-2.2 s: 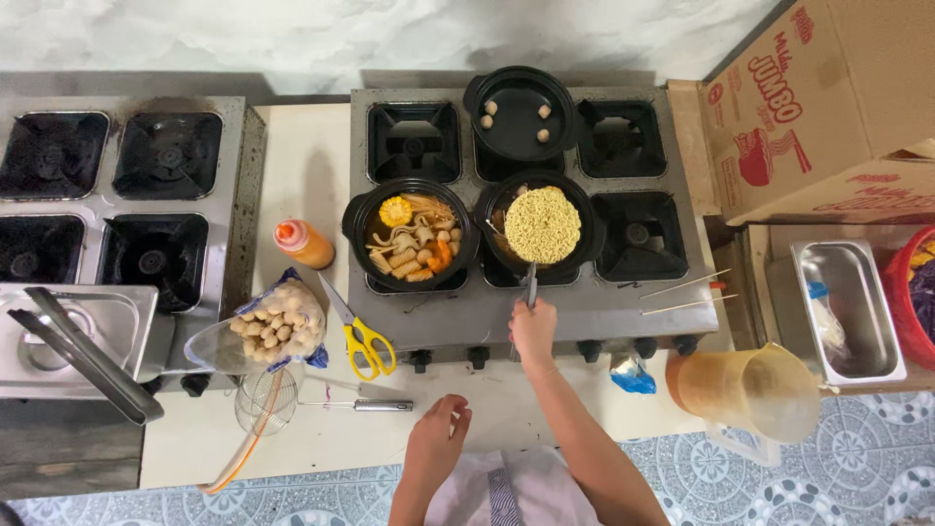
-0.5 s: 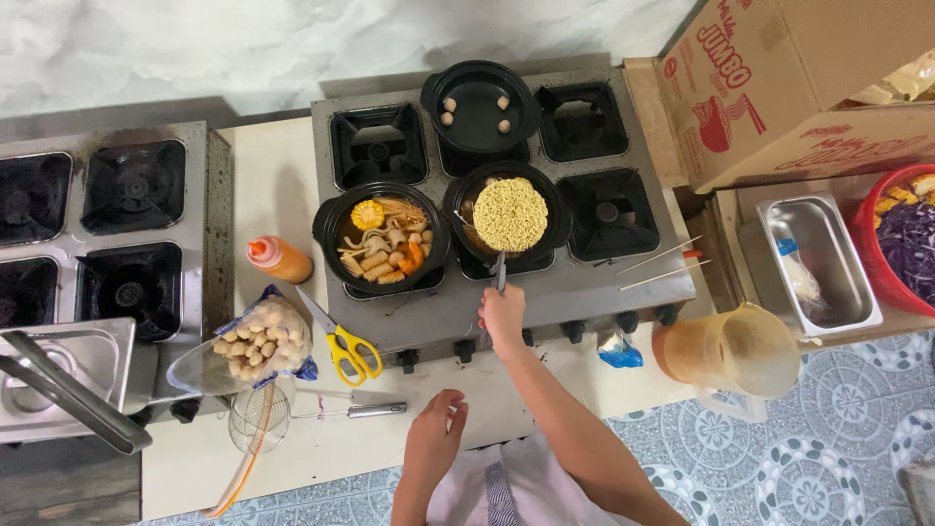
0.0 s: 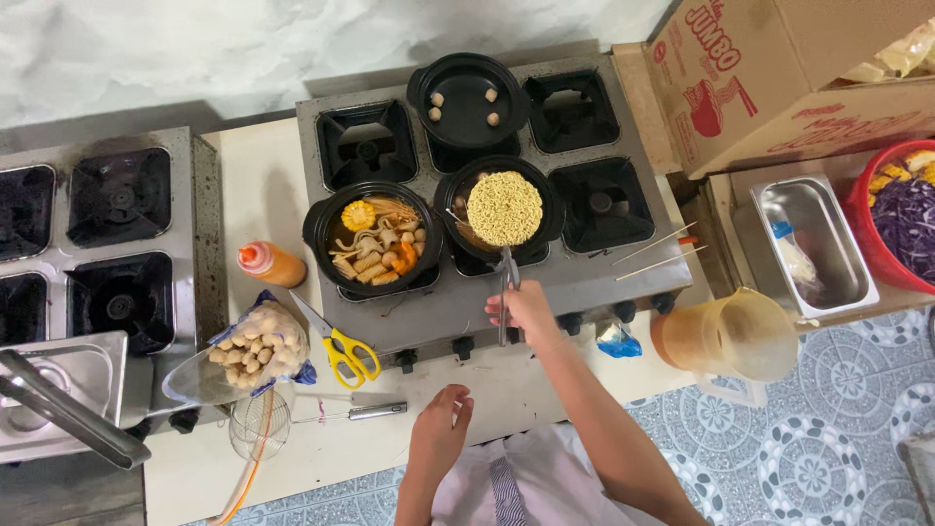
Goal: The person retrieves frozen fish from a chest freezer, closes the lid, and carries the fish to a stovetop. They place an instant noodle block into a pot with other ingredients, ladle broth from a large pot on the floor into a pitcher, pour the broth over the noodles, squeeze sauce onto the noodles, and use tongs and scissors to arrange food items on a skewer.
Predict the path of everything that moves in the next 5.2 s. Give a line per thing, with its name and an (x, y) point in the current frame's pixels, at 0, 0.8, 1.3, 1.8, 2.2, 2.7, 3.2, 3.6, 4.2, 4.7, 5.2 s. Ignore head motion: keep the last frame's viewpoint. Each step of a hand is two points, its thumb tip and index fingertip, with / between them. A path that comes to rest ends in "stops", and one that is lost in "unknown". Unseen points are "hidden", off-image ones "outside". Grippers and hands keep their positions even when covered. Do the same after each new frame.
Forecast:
metal pot gripper: (507, 285) (552, 278) (539, 270) (535, 275) (526, 277) (530, 280) (527, 285) (522, 318) (491, 400) (480, 389) (483, 386)
left hand: (470, 403)/(465, 395) (475, 405)/(470, 397) (480, 405)/(475, 397) (479, 407)/(474, 398) (482, 405)/(477, 397) (478, 404)/(473, 395) (498, 390)/(493, 382) (527, 388)/(508, 355) (479, 434)/(482, 423) (418, 384)/(419, 382) (303, 253)/(250, 254)
right hand: (506, 294)/(501, 294) (555, 294)/(553, 296) (543, 280)/(551, 287) (532, 285)/(542, 297) (520, 287)/(528, 298) (529, 291)/(529, 296) (529, 301)/(520, 296) (529, 341)/(521, 330) (502, 424)/(511, 424) (491, 394)/(498, 382) (475, 410)/(470, 396)

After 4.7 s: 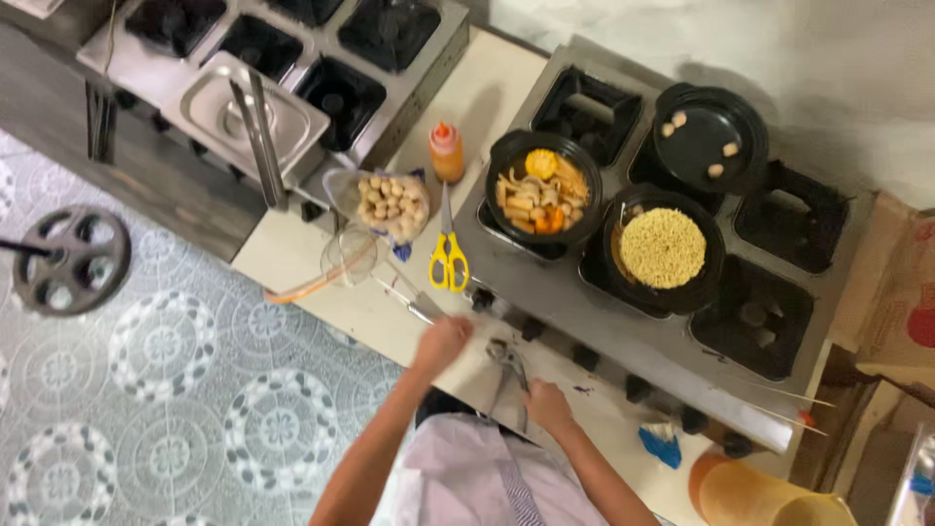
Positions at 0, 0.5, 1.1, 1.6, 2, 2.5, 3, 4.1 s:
orange sauce squeeze bottle: (446, 152) (448, 160) (467, 216) (741, 270) (774, 248) (774, 263) (771, 272) (759, 279)
left hand: (470, 327)/(471, 327) (467, 164)/(430, 135) (467, 248)/(453, 202) (529, 349)/(538, 299) (517, 344)/(528, 316) stops
right hand: (515, 386)/(526, 382) (491, 386)/(496, 373) (474, 326)/(519, 292) (718, 297)/(733, 246) (730, 254)/(734, 219) (745, 264)/(756, 235) (747, 269)/(757, 239) (744, 279)/(752, 247)

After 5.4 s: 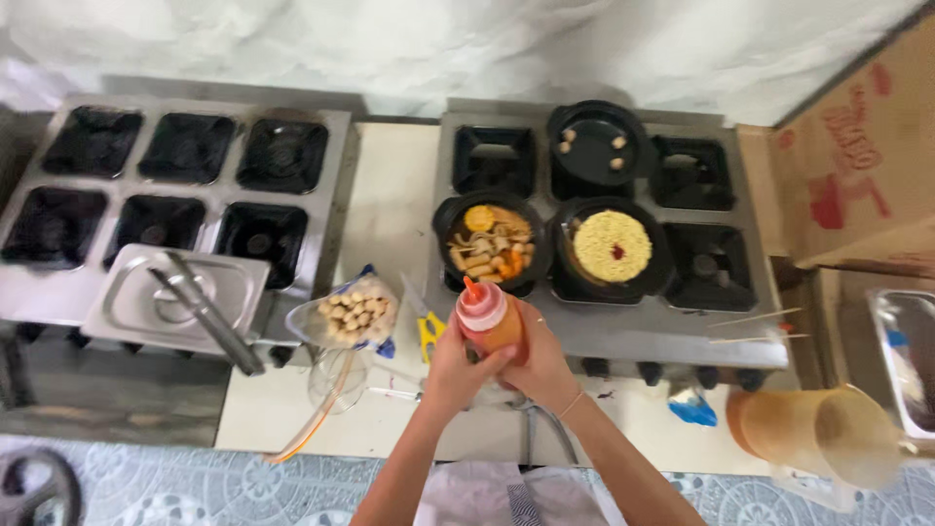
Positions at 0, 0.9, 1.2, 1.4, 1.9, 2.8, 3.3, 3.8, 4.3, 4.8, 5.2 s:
orange sauce squeeze bottle: (491, 321) (372, 236) stops
wooden skewer: hidden (754, 339) (754, 339) (754, 339) (604, 357) (247, 399) (134, 381) (280, 331) (418, 333) (392, 332) (433, 309)
long metal tongs with black grips: (206, 313) (206, 313) (206, 313) (206, 313) (206, 313) (206, 313) (212, 298) (442, 287) (521, 280) (517, 270) (548, 329)
left hand: (507, 350)/(478, 301) (389, 242)/(339, 215) (345, 261)/(330, 251) (359, 332)/(351, 327) (449, 415)/(441, 397) (279, 422)/(294, 409) (172, 438)/(176, 439) (266, 384)/(270, 375) (373, 376)/(375, 364) (356, 381)/(360, 368) (392, 355)/(394, 341)
right hand: (493, 358)/(513, 294) (557, 442)/(559, 432) (662, 391)/(663, 387) (713, 364)/(712, 356) (710, 343)/(709, 345) (303, 441)/(272, 422) (242, 355)/(245, 311) (465, 332)/(470, 300) (548, 294)/(543, 283) (547, 283)/(536, 270) (564, 350)/(556, 348)

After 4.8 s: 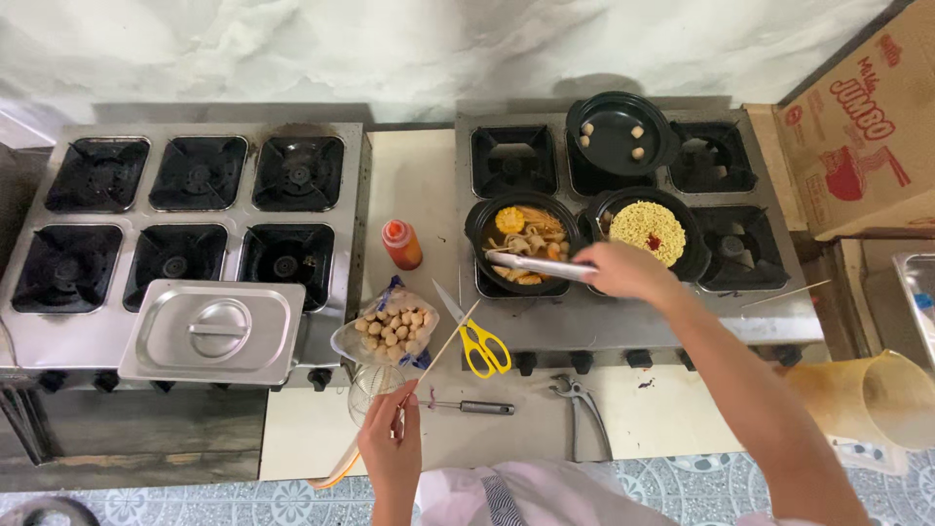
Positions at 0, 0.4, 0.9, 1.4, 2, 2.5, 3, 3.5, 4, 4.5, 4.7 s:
wooden skewer: (446, 343) (484, 316) (492, 306) (494, 306) (495, 307) (493, 303) (501, 293) (507, 284) (515, 269) (506, 271) (490, 281)
long metal tongs with black grips: (555, 269) (591, 324) (567, 348) (567, 346) (568, 346) (566, 345) (567, 345) (564, 351) (566, 357) (579, 344) (601, 305)
pale ridged fish cake piece: hidden (539, 249) (522, 263) (525, 261) (524, 260) (520, 260) (517, 262) (514, 266) (514, 271) (505, 272) (486, 287)
left hand: (412, 397)/(413, 383) (446, 367)/(447, 353) (459, 355)/(461, 339) (468, 351)/(470, 335) (469, 352)/(471, 334) (468, 348)/(470, 332) (483, 330)/(482, 317) (494, 313)/(488, 313) (501, 302)/(494, 304) (484, 309)/(480, 312) (464, 325)/(461, 326)
right hand: (586, 279)/(571, 267) (607, 344)/(597, 343) (581, 367)/(566, 363) (581, 367)/(568, 365) (579, 366)/(565, 363) (577, 366)/(566, 368) (577, 371)/(563, 360) (577, 382)/(567, 359) (578, 388)/(568, 364) (588, 377)/(576, 368) (618, 356)/(619, 331)

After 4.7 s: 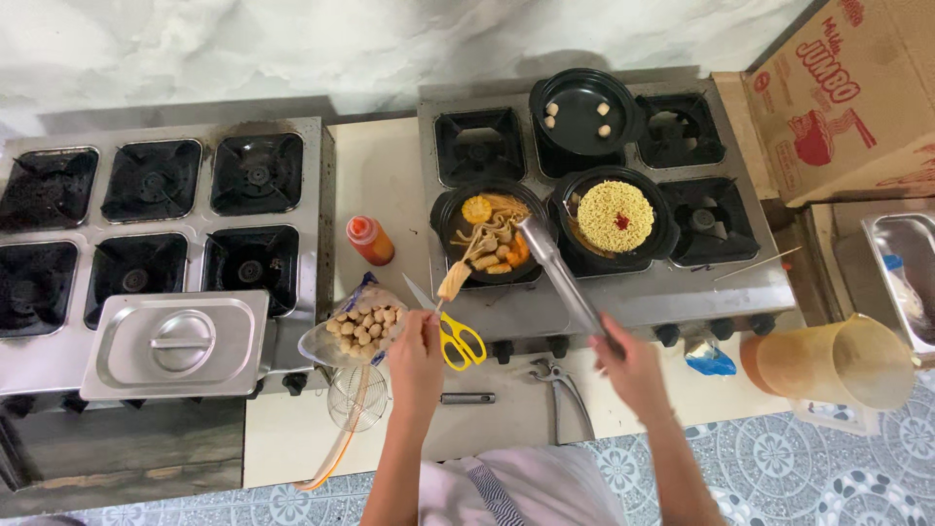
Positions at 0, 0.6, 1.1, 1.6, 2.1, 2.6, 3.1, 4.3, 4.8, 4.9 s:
wooden skewer: (457, 273) (456, 286) (460, 286) (457, 288) (450, 289) (470, 283) (467, 284) (464, 278) (446, 293) (449, 293)
long metal tongs with black grips: (571, 289) (573, 270) (556, 254) (566, 257) (562, 231) (563, 307) (562, 313) (557, 323) (588, 264) (581, 261)
pale ridged fish cake piece: (454, 279) (450, 297) (453, 300) (448, 308) (443, 308) (468, 289) (463, 290) (461, 281) (439, 306) (442, 305)
orange shrimp: (517, 251) (503, 239) (492, 229) (494, 220) (498, 196) (502, 221) (492, 232) (473, 258) (449, 282) (451, 280)
left hand: (434, 320)/(431, 321) (433, 336)/(431, 338) (435, 338)/(433, 338) (433, 347)/(431, 347) (431, 348)/(428, 346) (449, 327)/(445, 327) (445, 326)/(443, 325) (439, 315)/(437, 315) (420, 342)/(417, 342) (423, 343)/(420, 342)
right hand: (592, 338)/(593, 314) (596, 291)/(587, 269) (584, 273)/(578, 256) (595, 287)/(581, 256) (594, 269)/(594, 245) (576, 332)/(568, 319) (577, 336)/(567, 325) (581, 344)/(570, 325) (617, 297)/(609, 269) (610, 294)/(599, 264)

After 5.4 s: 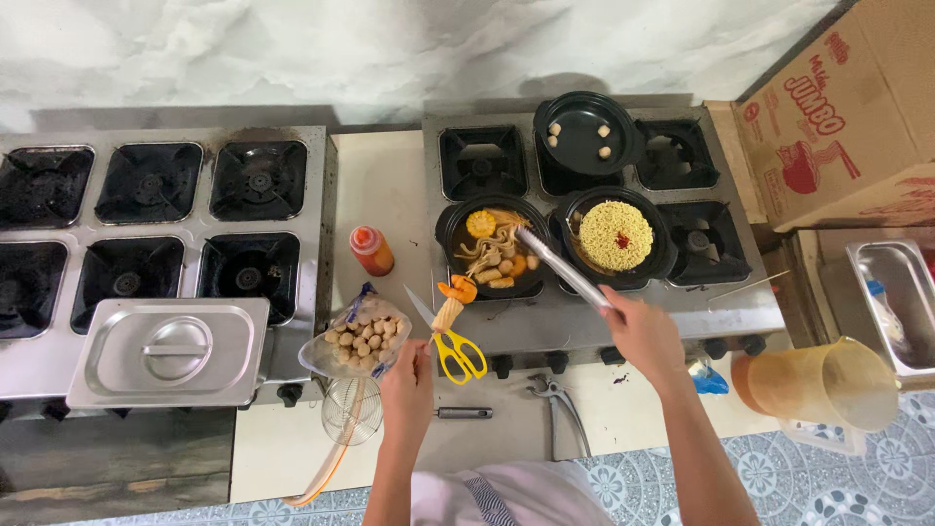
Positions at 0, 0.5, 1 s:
long metal tongs with black grips: (574, 278) (566, 322) (567, 322)
right hand: (603, 313)/(600, 289) (587, 344)/(578, 326) (589, 344)/(578, 325)

